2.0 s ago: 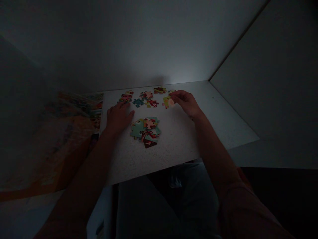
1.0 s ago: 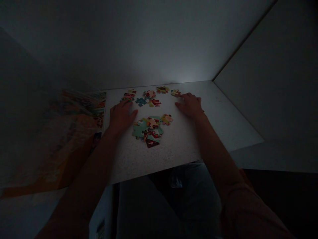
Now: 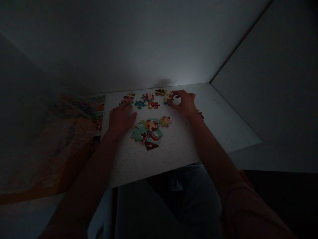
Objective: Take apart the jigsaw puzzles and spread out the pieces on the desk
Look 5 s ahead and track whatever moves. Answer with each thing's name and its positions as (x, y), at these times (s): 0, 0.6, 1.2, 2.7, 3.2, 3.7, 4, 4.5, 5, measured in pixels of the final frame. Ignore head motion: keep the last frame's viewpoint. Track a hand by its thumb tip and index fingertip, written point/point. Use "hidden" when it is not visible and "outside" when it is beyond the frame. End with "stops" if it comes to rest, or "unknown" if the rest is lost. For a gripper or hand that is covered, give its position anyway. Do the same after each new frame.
cream and red patterned puzzle piece: (169, 99) (153, 127) stops
red striped puzzle piece: (154, 106) (154, 106) (154, 106) (155, 105) (157, 104) (199, 103) (195, 113) hidden hidden
right hand: (169, 103)/(170, 94) (165, 107)/(165, 96) (167, 103)/(170, 98) (154, 111)/(155, 105) (157, 108)/(158, 103) (198, 107)/(202, 101) (199, 118)/(202, 111) (195, 120)/(198, 108) (197, 117)/(202, 109)

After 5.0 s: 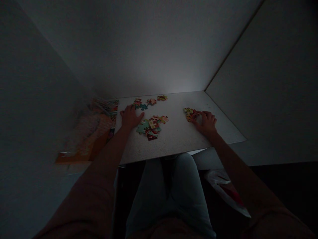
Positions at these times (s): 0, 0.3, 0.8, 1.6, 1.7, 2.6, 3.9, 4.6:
pale pink and red puzzle piece: (152, 102) (152, 102) (151, 102) (156, 107) (153, 110) (184, 106) hidden hidden
lime green and pink puzzle piece: hidden hidden hidden (152, 107) (149, 109) (147, 108) (154, 113) (189, 113)
left hand: (142, 113)/(136, 105) (143, 113)/(137, 106) (145, 114)/(137, 106) (143, 112)/(142, 110) (146, 111)/(145, 111) (141, 105)/(139, 109) (147, 109)/(144, 111) (138, 109)/(138, 111)
right hand: (191, 119)/(196, 112) (162, 111)/(163, 104) (148, 107)/(151, 101) (155, 103)/(160, 103) (152, 106)/(157, 106) (188, 104)/(193, 107) (168, 115)/(172, 114) (182, 103)/(187, 105)

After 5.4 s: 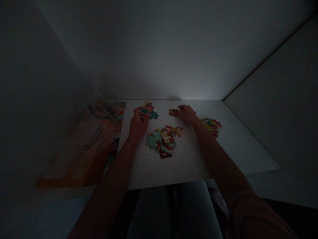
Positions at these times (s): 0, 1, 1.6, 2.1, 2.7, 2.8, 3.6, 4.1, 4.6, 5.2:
brown and yellow puzzle piece: (174, 112) (162, 114) (166, 121) (164, 127) stops
orange and lime puzzle piece: hidden (157, 116) (150, 109) (174, 111) hidden hidden hidden hidden hidden hidden
yellow-green puzzle piece with teal back: (154, 116) (154, 116) (154, 116) (154, 116) (154, 116) (154, 116) (175, 116) (176, 114) (204, 119) (204, 119)
bright pink and brown puzzle piece: hidden hidden hidden hidden hidden hidden (149, 111) (148, 110) (150, 110) (159, 111)
left hand: (150, 113)/(143, 108) (159, 115)/(154, 118) (147, 107)/(144, 114) (150, 115)/(150, 114) (147, 120)/(146, 113) (147, 118)/(144, 113) (149, 119)/(146, 115) (145, 119)/(143, 115) (148, 119)/(147, 112) (156, 117)/(152, 112)
right hand: (171, 113)/(177, 108) (164, 112)/(165, 112) (168, 114)/(169, 115) (176, 107)/(178, 111) (177, 119)/(179, 117) (164, 119)/(165, 115) (175, 117)/(177, 116) (179, 115)/(173, 110) (196, 109)/(201, 114) (165, 116)/(166, 113)

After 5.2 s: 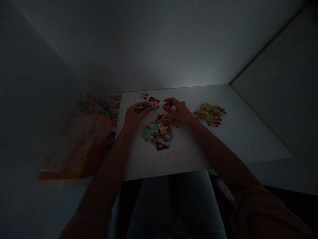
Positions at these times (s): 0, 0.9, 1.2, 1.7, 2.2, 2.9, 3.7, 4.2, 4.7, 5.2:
bright pink and brown puzzle piece: (154, 102) (161, 121) (161, 121) (161, 121) (161, 121) (161, 121) hidden hidden hidden hidden
red puzzle piece with teal back: (143, 108) (156, 106) (152, 103) (151, 105) (154, 105) hidden hidden hidden hidden hidden
pink puzzle piece with teal back: hidden (159, 107) (165, 103) (167, 103) (168, 106) hidden hidden hidden hidden hidden
left hand: (151, 109)/(148, 104) (155, 110)/(152, 107) (150, 107)/(145, 100) (146, 108)/(147, 106) (152, 106)/(149, 102) (140, 103)/(138, 99) (134, 99)/(137, 99) (138, 100)/(142, 102) (140, 100)/(144, 104) (141, 98)/(144, 104)
right hand: (161, 107)/(163, 103) (160, 110)/(164, 109) (165, 105)/(169, 105) (170, 101)/(169, 101) (167, 105)/(169, 98) unknown

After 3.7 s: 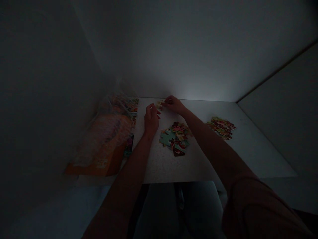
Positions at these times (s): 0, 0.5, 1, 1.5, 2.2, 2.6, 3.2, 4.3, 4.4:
mint green puzzle piece: (165, 139) (165, 139) (165, 139) (165, 139) (159, 134) (155, 132) (148, 131) stops
dark red corner puzzle piece: (178, 152) (178, 152) (178, 152) (178, 152) (178, 152) (180, 150) (172, 144) stops
left hand: (154, 104)/(155, 104) (157, 105)/(160, 108) (159, 105)/(162, 110) (162, 104)/(161, 109) (185, 140)/(185, 125) (186, 132)/(178, 120) (182, 129)/(177, 116) (178, 120)/(167, 109) (181, 124)/(173, 111)

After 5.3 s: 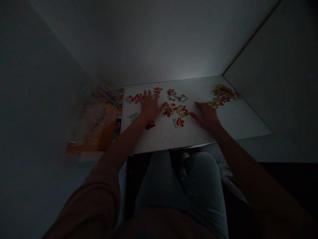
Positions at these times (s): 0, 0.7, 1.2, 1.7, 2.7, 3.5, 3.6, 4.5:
left hand: (164, 101)/(155, 93) (173, 118)/(173, 108) (153, 102)/(142, 96) (164, 112)/(163, 102) (163, 109)/(160, 101) (155, 101)/(154, 95) (149, 110)/(146, 103) (146, 133)/(142, 123)
right hand: (189, 112)/(193, 103) (189, 111)/(193, 103) (190, 112)/(191, 104) (191, 112)/(191, 105) (184, 120)/(185, 104) (185, 120)/(185, 104) (185, 118)/(184, 103) (183, 116)/(183, 104)

